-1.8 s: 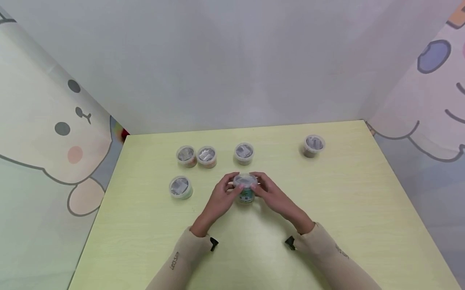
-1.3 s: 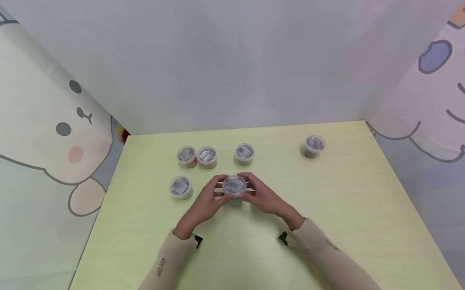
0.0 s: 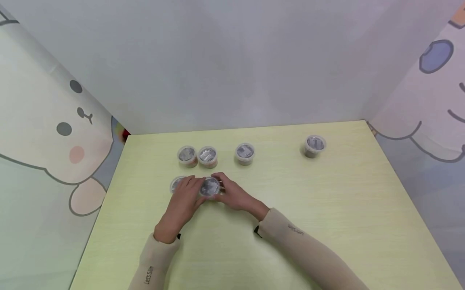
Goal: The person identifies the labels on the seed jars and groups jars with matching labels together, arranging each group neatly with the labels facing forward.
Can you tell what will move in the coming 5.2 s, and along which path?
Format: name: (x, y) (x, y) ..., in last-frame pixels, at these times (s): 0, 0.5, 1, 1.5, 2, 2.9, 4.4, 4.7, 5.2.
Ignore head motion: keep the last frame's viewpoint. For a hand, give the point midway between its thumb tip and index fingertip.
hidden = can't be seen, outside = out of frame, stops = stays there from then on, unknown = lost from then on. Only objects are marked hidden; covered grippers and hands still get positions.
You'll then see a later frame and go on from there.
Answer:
left hand: (205, 191) (202, 190) (214, 188) (239, 186) (264, 186) (295, 171) (309, 144) stops
right hand: (210, 188) (206, 187) (222, 183) (251, 175) (279, 169) (319, 157) (325, 145) (322, 145) (319, 147)

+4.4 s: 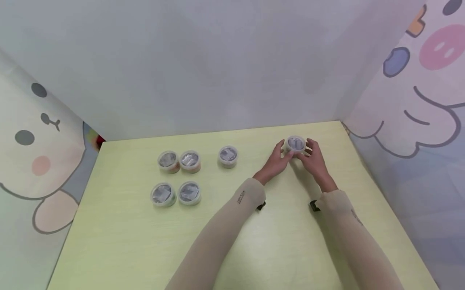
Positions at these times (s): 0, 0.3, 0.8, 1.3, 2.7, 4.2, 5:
clear seed jar with purple label: (295, 146) (295, 145) (293, 148) (286, 150) (252, 173) (236, 184) (236, 185)
left hand: (290, 145) (292, 145) (291, 147) (284, 150) (248, 171) (231, 181) (233, 180)
right hand: (305, 145) (302, 145) (300, 147) (293, 149) (258, 171) (242, 180) (241, 180)

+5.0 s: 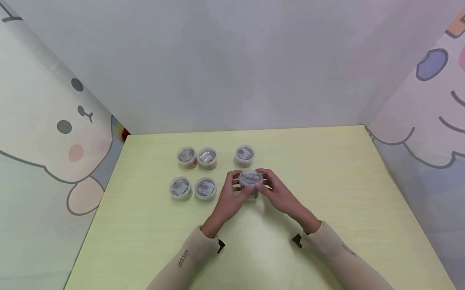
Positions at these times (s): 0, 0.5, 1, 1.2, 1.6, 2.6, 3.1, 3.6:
clear seed jar with purple label: (251, 184) (251, 184) (251, 184) (252, 183) (253, 183) (272, 165) (272, 158) (270, 157)
left hand: (248, 179) (247, 177) (248, 178) (247, 177) (249, 178) (270, 164) (270, 159) (268, 158)
right hand: (256, 179) (258, 178) (256, 178) (257, 178) (258, 177) (276, 163) (277, 157) (275, 155)

